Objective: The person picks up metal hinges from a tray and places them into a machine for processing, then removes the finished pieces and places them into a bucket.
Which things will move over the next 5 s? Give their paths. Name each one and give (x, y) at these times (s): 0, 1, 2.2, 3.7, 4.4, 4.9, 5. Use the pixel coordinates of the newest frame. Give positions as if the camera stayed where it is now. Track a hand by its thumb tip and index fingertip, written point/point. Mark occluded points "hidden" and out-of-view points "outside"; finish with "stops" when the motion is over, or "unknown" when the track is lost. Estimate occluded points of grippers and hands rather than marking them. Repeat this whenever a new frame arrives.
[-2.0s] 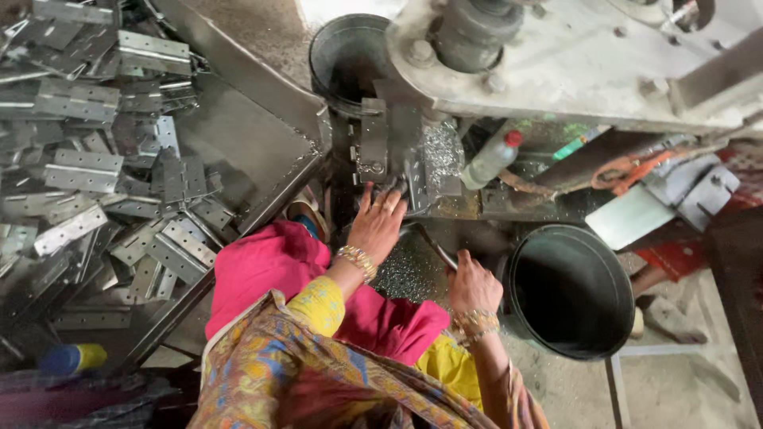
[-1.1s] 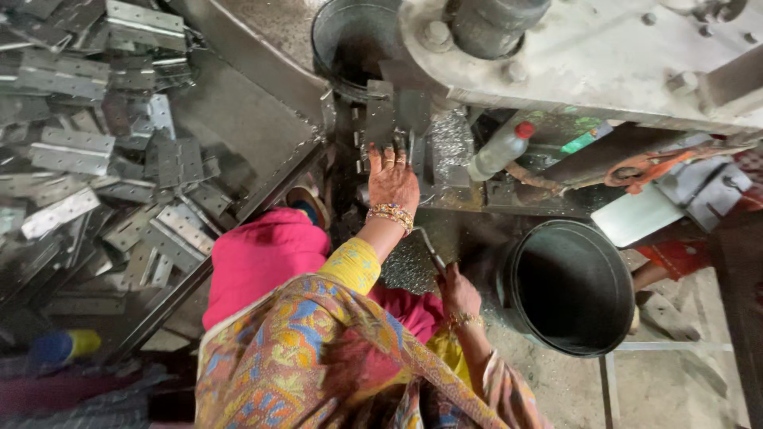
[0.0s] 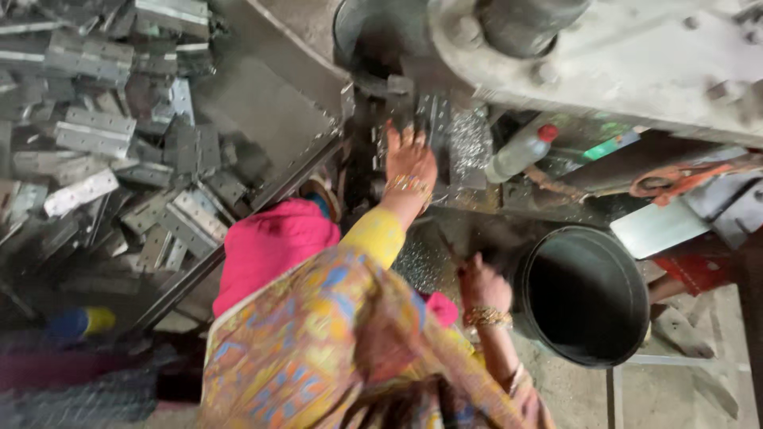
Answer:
steel hinges: (209, 151) (256, 131) (424, 121) (430, 165) (414, 145) (422, 136) (419, 137)
left hand: (423, 157)/(419, 147) (285, 143)/(285, 148) (422, 167)/(418, 162) (431, 182)/(439, 170) (423, 172)/(415, 160) (422, 166)/(419, 156) (420, 166)/(415, 161)
right hand: (459, 273)/(472, 271) (455, 277)/(467, 276) (464, 268)/(476, 263) (449, 259)/(465, 258) (439, 274)/(450, 272) (442, 274)/(456, 272) (448, 279)/(463, 276)

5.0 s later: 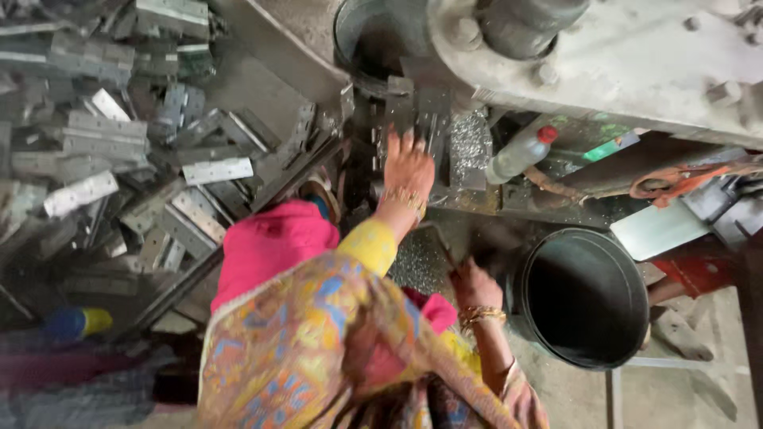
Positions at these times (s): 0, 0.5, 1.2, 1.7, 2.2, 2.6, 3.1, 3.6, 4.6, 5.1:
bent metal lever handle: (439, 236) (455, 236) (439, 229) (442, 210) (449, 216) (455, 221) (448, 229) (434, 227) (434, 228) (452, 229)
steel hinges: hidden hidden (289, 100) (356, 147) (426, 152) (430, 132) (428, 121) (424, 107) (425, 107) (440, 131)
left hand: (426, 159)/(420, 154) (431, 151)/(428, 141) (303, 116)/(300, 106) (348, 164)/(343, 142) (427, 172)/(435, 159) (431, 169)/(420, 148) (424, 159)/(419, 139) (425, 143)/(418, 132) (421, 141)/(422, 126) (452, 154)/(447, 146)
right hand: (450, 274)/(466, 272) (461, 272)/(477, 270) (454, 274)/(468, 274) (434, 237)/(458, 214) (469, 211)/(505, 167) (470, 243)/(485, 239) (462, 257)/(477, 259) (445, 267)/(455, 265) (445, 270)/(458, 269) (458, 248)/(475, 243)

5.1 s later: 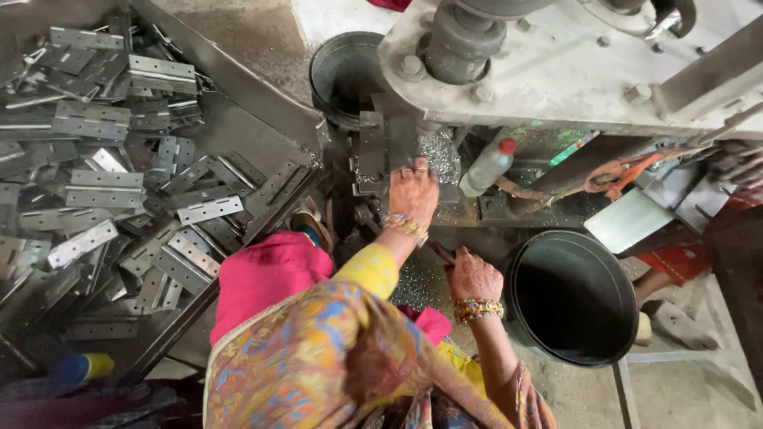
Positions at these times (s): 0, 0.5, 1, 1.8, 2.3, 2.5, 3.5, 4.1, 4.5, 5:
steel hinges: (414, 163) (400, 168) (398, 164) (401, 146) (397, 151) (396, 158) hidden hidden hidden hidden
steel hinges: hidden hidden hidden hidden hidden hidden (221, 179) (272, 155) (269, 159) (395, 171)
left hand: (427, 182)/(422, 175) (405, 192)/(397, 186) (398, 189)/(395, 174) (403, 173)/(398, 160) (396, 184)/(394, 170) (399, 191)/(397, 179) (260, 182)/(241, 171) (281, 160)/(275, 158) (278, 164)/(274, 158) (404, 201)/(400, 200)
right hand: (446, 266)/(460, 259) (453, 271)/(465, 271) (437, 287)/(449, 283) (439, 284)/(452, 277) (435, 281)/(450, 279) (445, 282)/(458, 279) (443, 293)/(458, 292) (441, 289)/(454, 284) (444, 285)/(455, 277) (445, 288)/(457, 283)

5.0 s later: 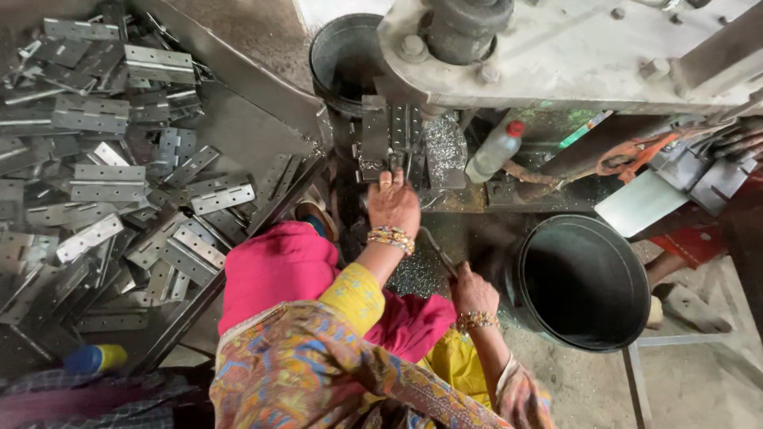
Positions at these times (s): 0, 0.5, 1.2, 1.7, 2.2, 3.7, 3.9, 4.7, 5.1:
steel hinges: (402, 161) (410, 143) (406, 151) (407, 141) (405, 142) (410, 162) (414, 159) (404, 134) (409, 129)
left hand: (410, 191)/(406, 190) (413, 182)/(409, 179) (407, 186)/(403, 183) (406, 177)/(404, 167) (408, 172)/(406, 160) (419, 193)/(408, 186) (417, 186)/(410, 179) (410, 168)/(408, 155) (416, 164)/(411, 152)

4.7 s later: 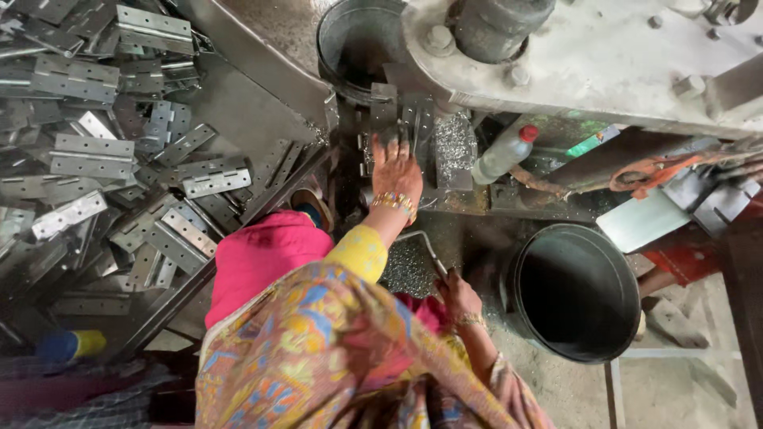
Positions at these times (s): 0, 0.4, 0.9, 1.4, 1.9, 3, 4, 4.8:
bent metal lever handle: (426, 240) (427, 242) (438, 248) (424, 239) (433, 234) (448, 249) (433, 249) (455, 250)
shiny steel hinge: (216, 182) (216, 182) (239, 175) (222, 155) (421, 167) (428, 144) (424, 130) (443, 158)
left hand: (414, 165)/(412, 151) (421, 161)/(415, 148) (256, 169)/(251, 170) (246, 167)/(241, 170) (406, 163)/(402, 138) (422, 184)/(418, 173) (420, 164)/(418, 146) (449, 176)/(440, 176)
right hand: (435, 277)/(451, 277) (437, 282)/(451, 281) (444, 285)/(460, 289) (434, 280)/(450, 272) (445, 281)/(457, 268) (461, 289)/(478, 290) (446, 289)/(457, 289) (464, 270)/(478, 261)

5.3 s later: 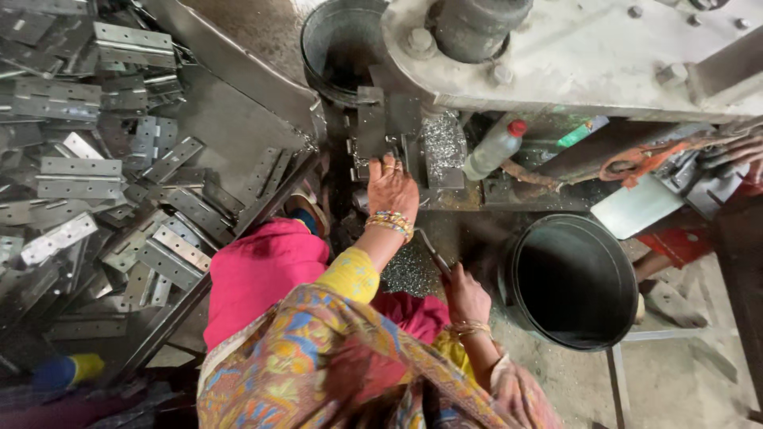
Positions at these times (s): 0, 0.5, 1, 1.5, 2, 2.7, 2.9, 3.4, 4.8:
shiny steel hinge: (399, 151) (402, 145) (405, 135) (402, 127) hidden hidden hidden hidden hidden
steel hinges: (268, 172) (268, 172) (268, 172) (268, 172) (268, 157) (303, 150) (398, 171) (402, 166) (400, 133)
left hand: (409, 183)/(402, 179) (407, 183)/(404, 168) (406, 171)/(403, 164) (407, 159)/(403, 149) (285, 165)/(272, 149) (289, 154)/(293, 149) (401, 184)/(400, 183) (404, 186)/(398, 181) (402, 168)/(401, 154)

